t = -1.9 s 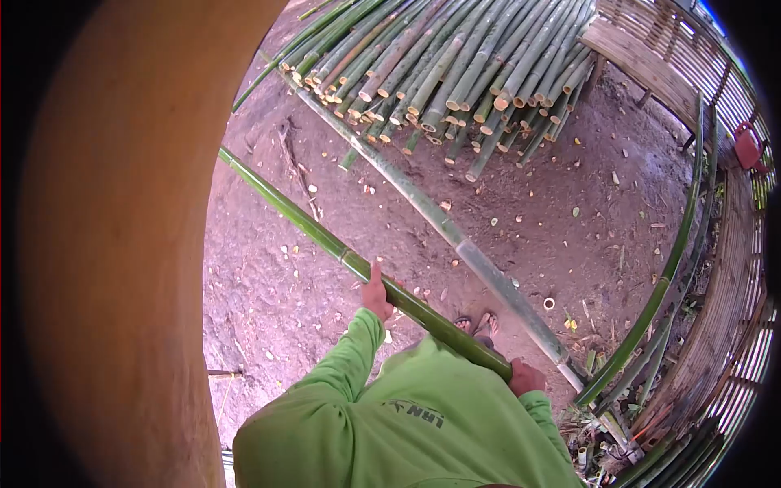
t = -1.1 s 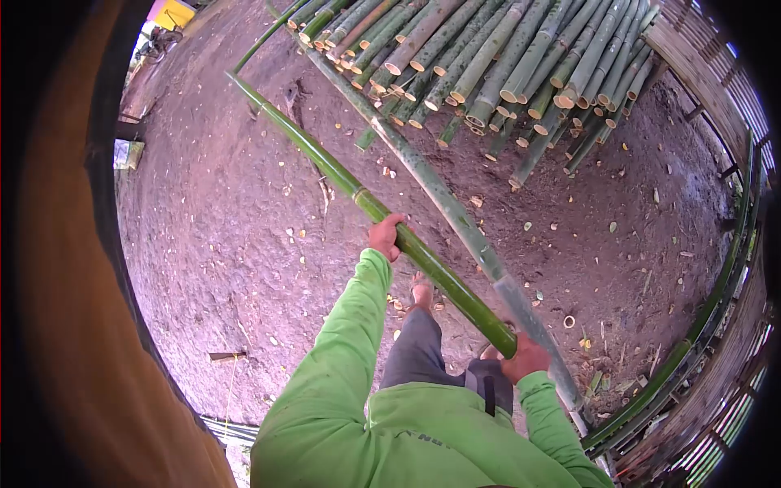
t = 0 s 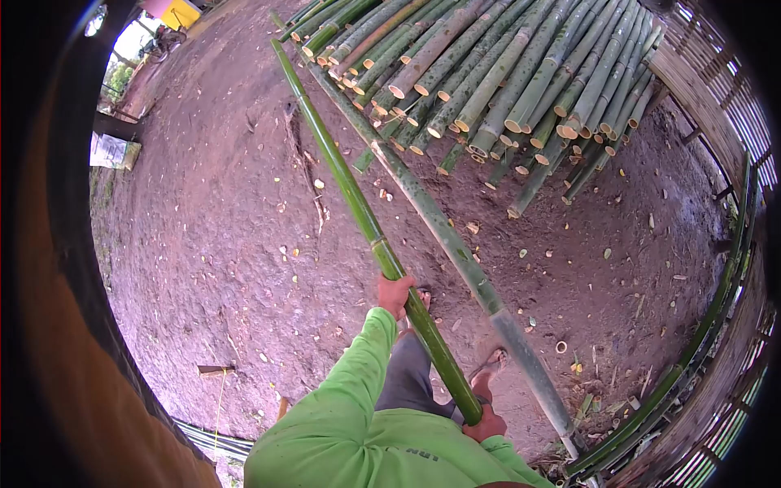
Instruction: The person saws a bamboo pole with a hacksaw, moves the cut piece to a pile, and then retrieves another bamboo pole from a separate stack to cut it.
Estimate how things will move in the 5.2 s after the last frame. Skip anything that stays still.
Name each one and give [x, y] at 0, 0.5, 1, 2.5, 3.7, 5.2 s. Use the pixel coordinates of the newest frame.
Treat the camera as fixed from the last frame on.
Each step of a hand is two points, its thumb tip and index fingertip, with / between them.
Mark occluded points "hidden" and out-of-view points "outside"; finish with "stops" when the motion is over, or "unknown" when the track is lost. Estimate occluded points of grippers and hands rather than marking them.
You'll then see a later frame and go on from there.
glossy green bamboo pole: [377, 242] [376, 228] [390, 234] [379, 210] [380, 233] outside
left hand: [414, 278]/[403, 270] [410, 267]/[399, 259] [421, 271]/[411, 264] [414, 251]/[403, 242] [419, 265]/[404, 254] [314, 80]/[292, 53]
right hand: [469, 423]/[482, 408] [456, 413]/[470, 402] [476, 417]/[489, 402] [457, 405]/[472, 387] [476, 406]/[489, 392] [431, 320]/[443, 316]

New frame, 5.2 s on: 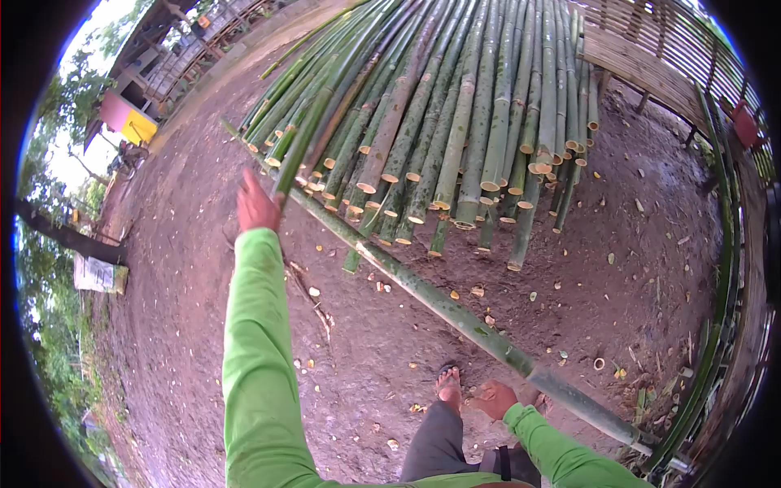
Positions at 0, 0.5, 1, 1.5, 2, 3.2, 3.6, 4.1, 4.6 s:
glossy green bamboo pole: [323, 91] [404, 18] stops
glossy green bamboo pole: [725, 281] [739, 308] [739, 344] [739, 353] [710, 327] [396, 282] [303, 187] [262, 133] [262, 92]
left hand: [283, 205]/[252, 179] [424, 443]/[413, 426] [533, 409]/[524, 404] [692, 427]/[682, 429] [671, 430]/[667, 433] [420, 368]/[422, 349] [286, 362]/[305, 346] [202, 311]/[208, 304] [214, 177]/[217, 175]
right hand: [470, 403]/[480, 395] [661, 427]/[682, 417] [661, 445]/[673, 440] outside outside [432, 398]/[446, 374] [470, 367]/[485, 358] [245, 173]/[259, 170] [306, 81]/[326, 70]

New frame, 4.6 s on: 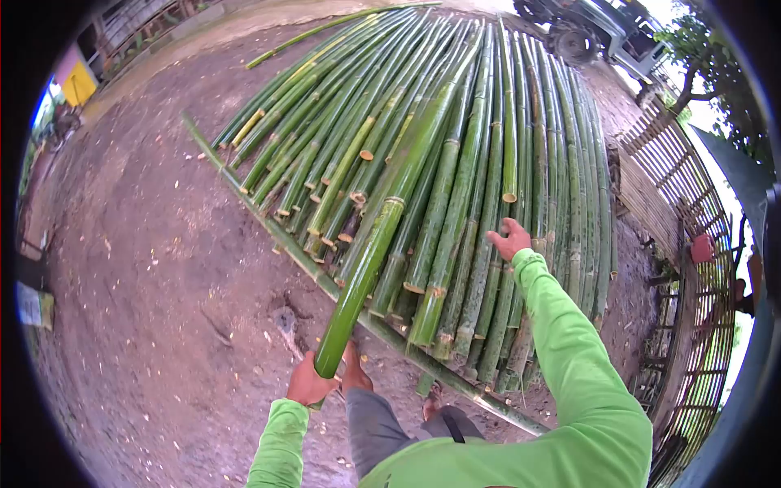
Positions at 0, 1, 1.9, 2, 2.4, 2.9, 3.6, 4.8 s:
glossy green bamboo pole: [509, 110] [516, 130] [438, 232] [430, 277] [392, 320] [279, 271] hidden hidden
glossy green bamboo pole: [393, 205] [394, 179] [394, 179] [394, 179] [394, 179] hidden hidden hidden
left hand: [338, 380]/[320, 359] [343, 295]/[325, 278] [375, 441]/[365, 419] outside/[347, 473] outside [214, 472]/[189, 427] unknown
right hand: [488, 235]/[506, 221] [505, 187]/[513, 198] [431, 387]/[425, 381] [452, 351]/[440, 347] [385, 279]/[384, 289] [195, 253]/[189, 255] unknown

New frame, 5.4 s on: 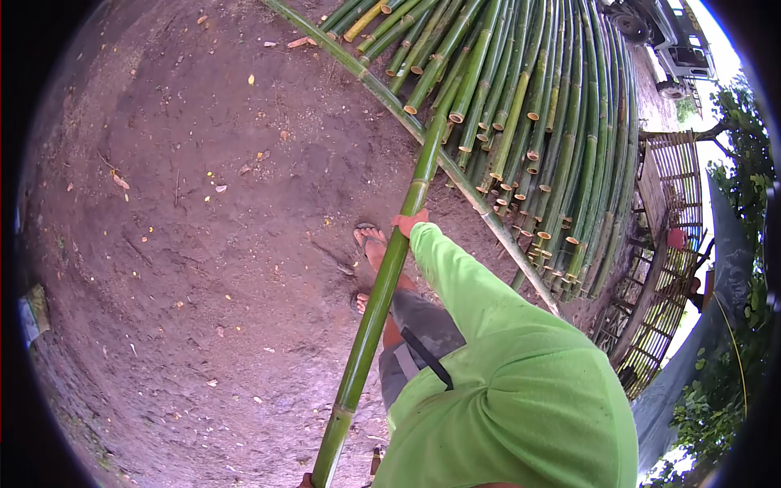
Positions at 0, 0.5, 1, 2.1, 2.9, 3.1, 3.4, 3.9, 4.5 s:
glossy green bamboo pole: [381, 299] [361, 279] [370, 284] outside outside outside outside outside outside
left hand: outside/[314, 480] [317, 481]/[307, 473] [287, 468]/[273, 457] unknown
right hand: [393, 221]/[412, 214] [368, 203]/[394, 196] [375, 219]/[394, 211] outside unknown

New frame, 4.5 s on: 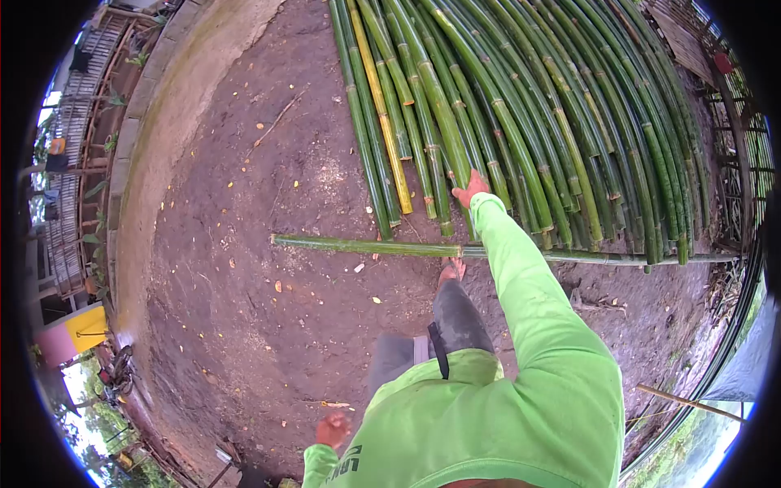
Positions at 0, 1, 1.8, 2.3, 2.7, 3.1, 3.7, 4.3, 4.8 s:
glossy green bamboo pole: [442, 110] [418, 90] [418, 103] [418, 103] [418, 103] hidden hidden hidden hidden
curved yellow-green bamboo pole: [383, 46] [383, 46] [389, 87] [379, 122] [379, 122] [379, 122] hidden hidden hidden
left hand: [338, 414]/[342, 413] [368, 163]/[373, 160] [364, 149]/[376, 143] [368, 177]/[374, 170] [286, 163]/[283, 157] [565, 268]/[563, 259] [639, 353]/[641, 344] [634, 410]/[636, 404] [636, 352]/[634, 347]
right hand: [454, 194]/[475, 173] [424, 163]/[440, 157] [402, 146]/[414, 139] [431, 274]/[449, 273] [469, 339]/[468, 341] [473, 421]/[471, 424] [515, 434]/[507, 435] [616, 470]/[616, 471] [638, 403]/[638, 399]

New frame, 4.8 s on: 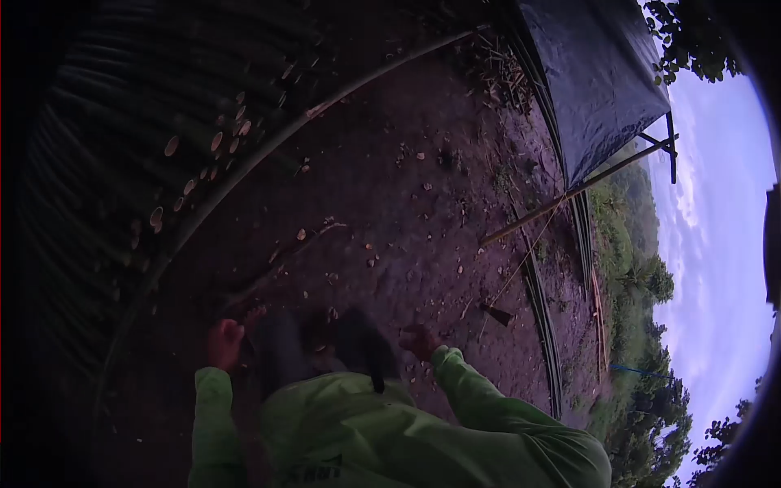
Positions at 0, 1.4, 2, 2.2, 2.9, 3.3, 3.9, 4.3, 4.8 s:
dark green bamboo pole: hidden [523, 68] [523, 68] [523, 68] [523, 68] [523, 68] [518, 64] [514, 64] [505, 48]
left hand: [244, 332]/[237, 328] [387, 219]/[385, 217] [427, 97]/[423, 99] [445, 59]/[440, 60] [507, 40]/[504, 39] [486, 42]/[483, 42] [511, 47]/[507, 47] [516, 61]/[512, 61] [521, 48]/[518, 51]
right hand: [402, 345]/[408, 331] [473, 170]/[475, 176] [488, 133]/[488, 137] [492, 113]/[491, 119] [513, 82]/[513, 86] [513, 69]/[512, 70] [524, 72]/[526, 67] [524, 73]/[523, 71] [531, 80]/[527, 78]

